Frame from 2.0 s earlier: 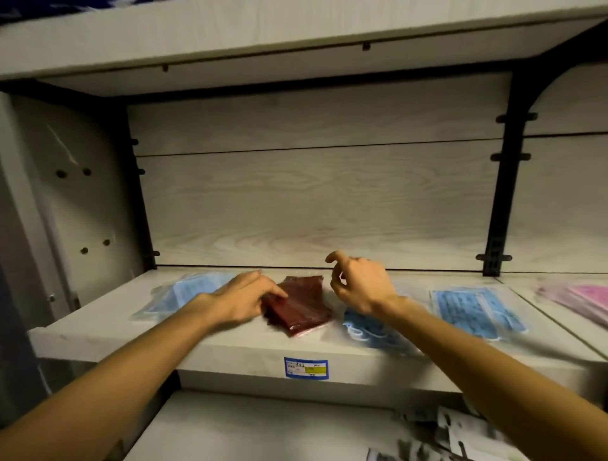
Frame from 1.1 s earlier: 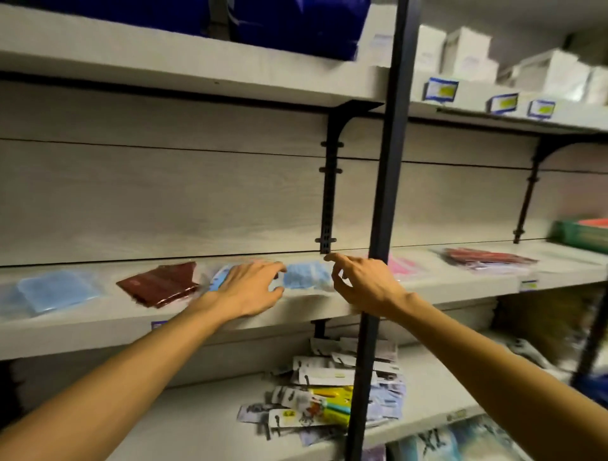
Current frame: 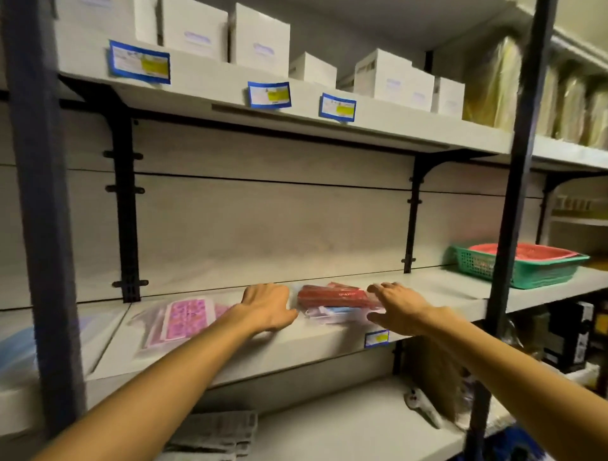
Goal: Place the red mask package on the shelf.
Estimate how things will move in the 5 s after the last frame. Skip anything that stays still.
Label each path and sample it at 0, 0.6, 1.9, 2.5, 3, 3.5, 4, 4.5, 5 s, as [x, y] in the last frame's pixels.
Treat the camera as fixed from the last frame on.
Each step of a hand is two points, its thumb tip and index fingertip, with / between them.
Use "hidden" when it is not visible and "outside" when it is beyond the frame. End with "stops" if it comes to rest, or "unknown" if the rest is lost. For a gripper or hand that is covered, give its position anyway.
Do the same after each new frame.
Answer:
bunch of red mask packages: [334, 296] [332, 293] [356, 288] [367, 269] [365, 269] [357, 252] [185, 336] outside outside
plain blue mask package: hidden hidden [320, 290] [324, 290] [317, 286] [281, 290] [77, 412] outside outside
left hand: [293, 306]/[285, 299] [318, 301]/[292, 285] [317, 282]/[307, 288] [323, 289]/[302, 274] [320, 290]/[301, 268] [278, 288]/[269, 266] [57, 413]/[13, 419] outside outside
right hand: [367, 311]/[367, 284] [336, 295]/[340, 282] [360, 289]/[361, 291] [375, 270]/[372, 272] [372, 276]/[367, 271] [360, 265]/[355, 257] [200, 353]/[193, 335] outside outside

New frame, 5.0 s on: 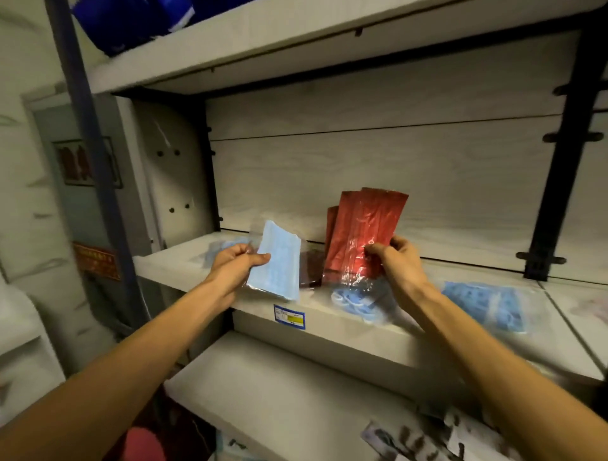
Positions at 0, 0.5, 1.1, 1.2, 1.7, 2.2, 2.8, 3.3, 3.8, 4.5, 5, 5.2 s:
bunch of red mask packages: [363, 238] [311, 258] [306, 263] stops
plain blue mask package: [276, 259] [251, 240] [235, 252] [234, 250] [230, 246] stops
left hand: [270, 259]/[255, 257] [242, 239]/[233, 231] [219, 247]/[212, 230] [215, 240]/[213, 230] [254, 249]/[256, 246] [518, 442]/[506, 385] outside outside outside outside outside outside
right hand: [369, 251]/[368, 241] [316, 261]/[319, 250] [234, 251]/[244, 255] [233, 246]/[244, 248] [271, 259]/[287, 245] outside unknown

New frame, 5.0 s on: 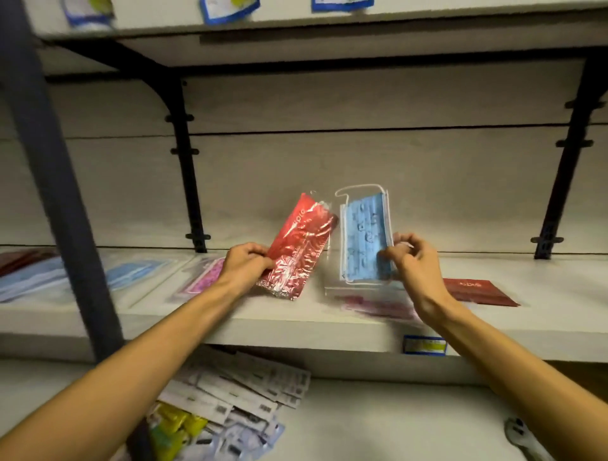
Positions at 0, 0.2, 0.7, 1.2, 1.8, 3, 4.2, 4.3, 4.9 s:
red mask package: [298, 245] [233, 248] [24, 307] outside [14, 249] outside [12, 262] stops
blue patterned mask package: [365, 238] [319, 238] [144, 285] [27, 318] [99, 253] [131, 272] stops
left hand: [272, 269]/[274, 257] [214, 276]/[211, 261] outside/[8, 325] outside outside outside [176, 380]/[199, 346] [226, 367]/[244, 337] [361, 277]/[352, 272]
right hand: [385, 255]/[389, 248] [331, 264]/[336, 247] [138, 316]/[147, 308] [18, 335]/[8, 328] [75, 266]/[83, 252] outside [245, 411]/[294, 349] [283, 394]/[325, 340] [439, 297]/[453, 254]

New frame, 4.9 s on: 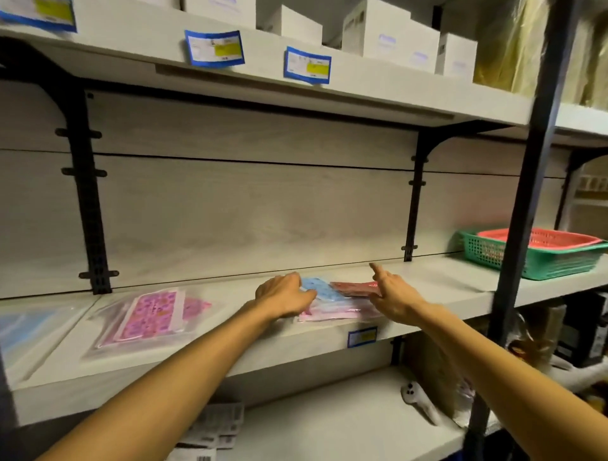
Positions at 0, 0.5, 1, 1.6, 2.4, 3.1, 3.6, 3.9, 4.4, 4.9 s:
red mask package: [355, 288] [356, 283] [355, 286] [351, 251] outside outside outside outside outside outside
blue patterned mask package: [318, 289] [315, 286] [293, 284] [282, 269] outside outside outside outside outside outside
left hand: [312, 291]/[300, 288] [327, 292]/[303, 290] [294, 292]/[273, 264] [284, 285]/[236, 254] outside outside outside outside outside outside
right hand: [368, 297]/[372, 263] [360, 291]/[363, 280] [364, 286]/[366, 273] [370, 253]/[367, 246] outside/[10, 410] outside outside outside outside outside

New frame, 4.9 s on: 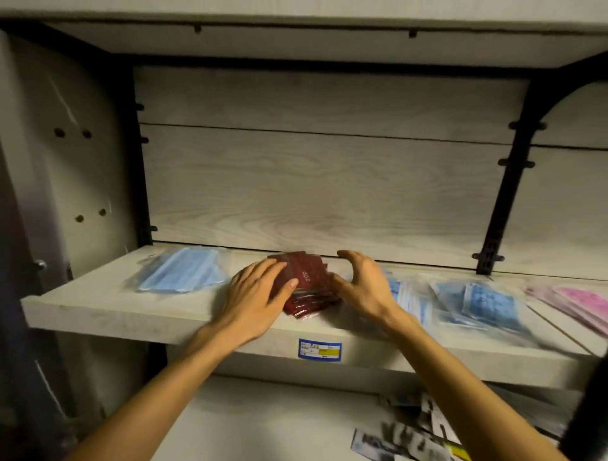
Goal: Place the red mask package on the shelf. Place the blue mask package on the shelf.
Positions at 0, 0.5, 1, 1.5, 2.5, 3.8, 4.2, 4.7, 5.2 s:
blue patterned mask package: outside outside outside outside outside outside outside outside [523, 376]
blue mask package with colorful print: hidden hidden hidden hidden outside outside outside outside [451, 362]
left hand: [291, 278]/[283, 257] [489, 359]/[459, 318] outside outside outside outside outside outside [459, 394]/[443, 381]
right hand: [330, 274]/[340, 250] [525, 349]/[520, 300] outside outside outside outside outside outside [593, 405]/[586, 391]

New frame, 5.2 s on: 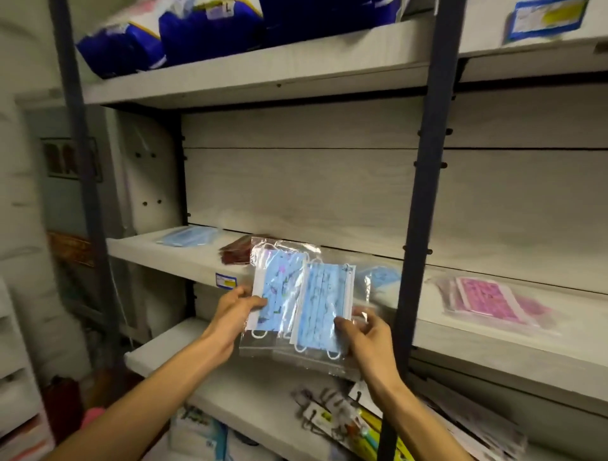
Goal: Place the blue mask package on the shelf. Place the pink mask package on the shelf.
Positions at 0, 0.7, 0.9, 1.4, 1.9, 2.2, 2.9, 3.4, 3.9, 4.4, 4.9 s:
blue patterned mask package: [323, 307] [346, 258] [364, 279] [370, 278] stops
blue mask package with colorful print: [277, 290] [291, 232] [295, 238] [247, 236] [240, 230] [287, 254] [287, 260] [287, 260] hidden hidden hidden
left hand: [265, 303]/[263, 296] [275, 235]/[276, 231] [280, 241]/[280, 235] [233, 238]/[232, 232] [226, 233]/[228, 227] [249, 238]/[252, 225] [310, 281]/[314, 266] [597, 406]/[574, 360] outside outside outside
right hand: [338, 320]/[340, 313] [352, 263]/[356, 256] [368, 275]/[385, 258] [256, 248]/[266, 237] [246, 239]/[264, 224] [294, 256]/[309, 241] [351, 292]/[355, 270] outside outside outside outside

